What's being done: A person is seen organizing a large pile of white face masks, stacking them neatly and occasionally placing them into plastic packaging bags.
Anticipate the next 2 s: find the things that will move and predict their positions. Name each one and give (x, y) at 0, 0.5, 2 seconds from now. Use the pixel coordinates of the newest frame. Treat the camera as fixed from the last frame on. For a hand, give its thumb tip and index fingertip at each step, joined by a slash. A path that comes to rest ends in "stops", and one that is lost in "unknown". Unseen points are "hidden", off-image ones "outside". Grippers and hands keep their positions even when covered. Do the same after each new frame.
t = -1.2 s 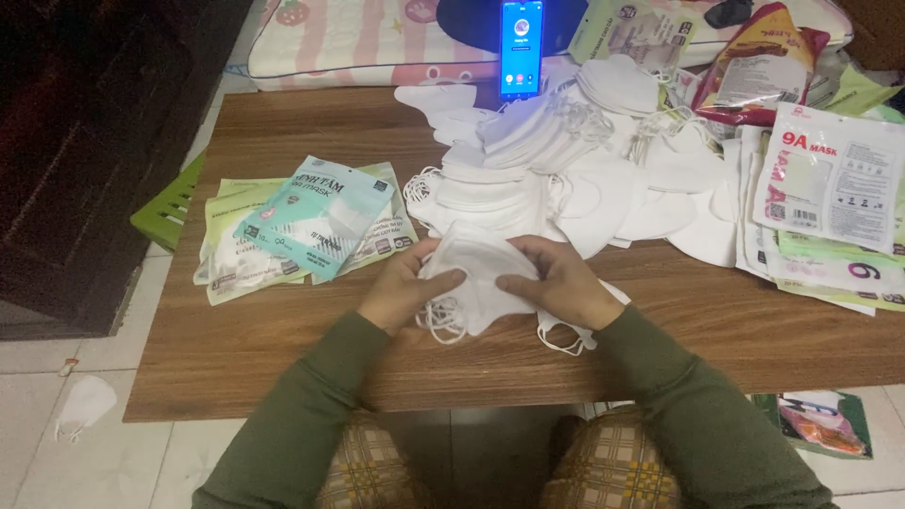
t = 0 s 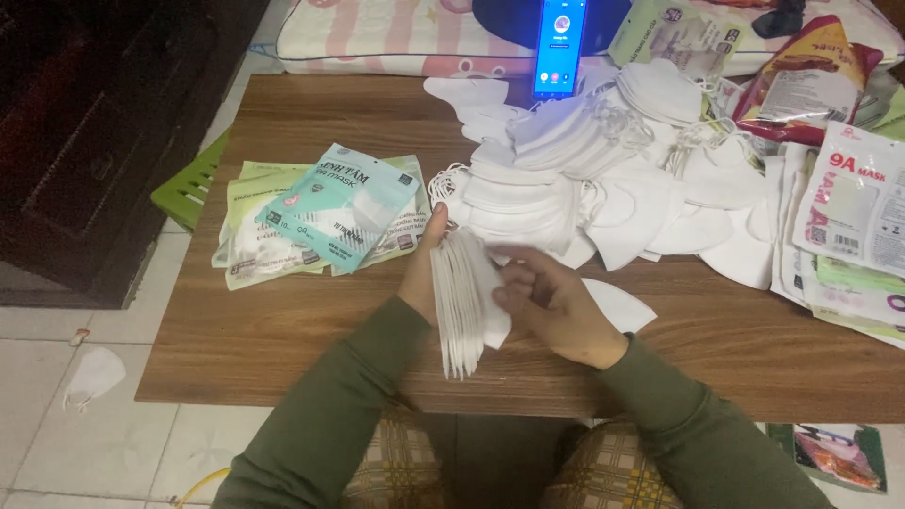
right hand: (500, 298)/(490, 251) (491, 310)/(485, 276) (488, 301)/(482, 261)

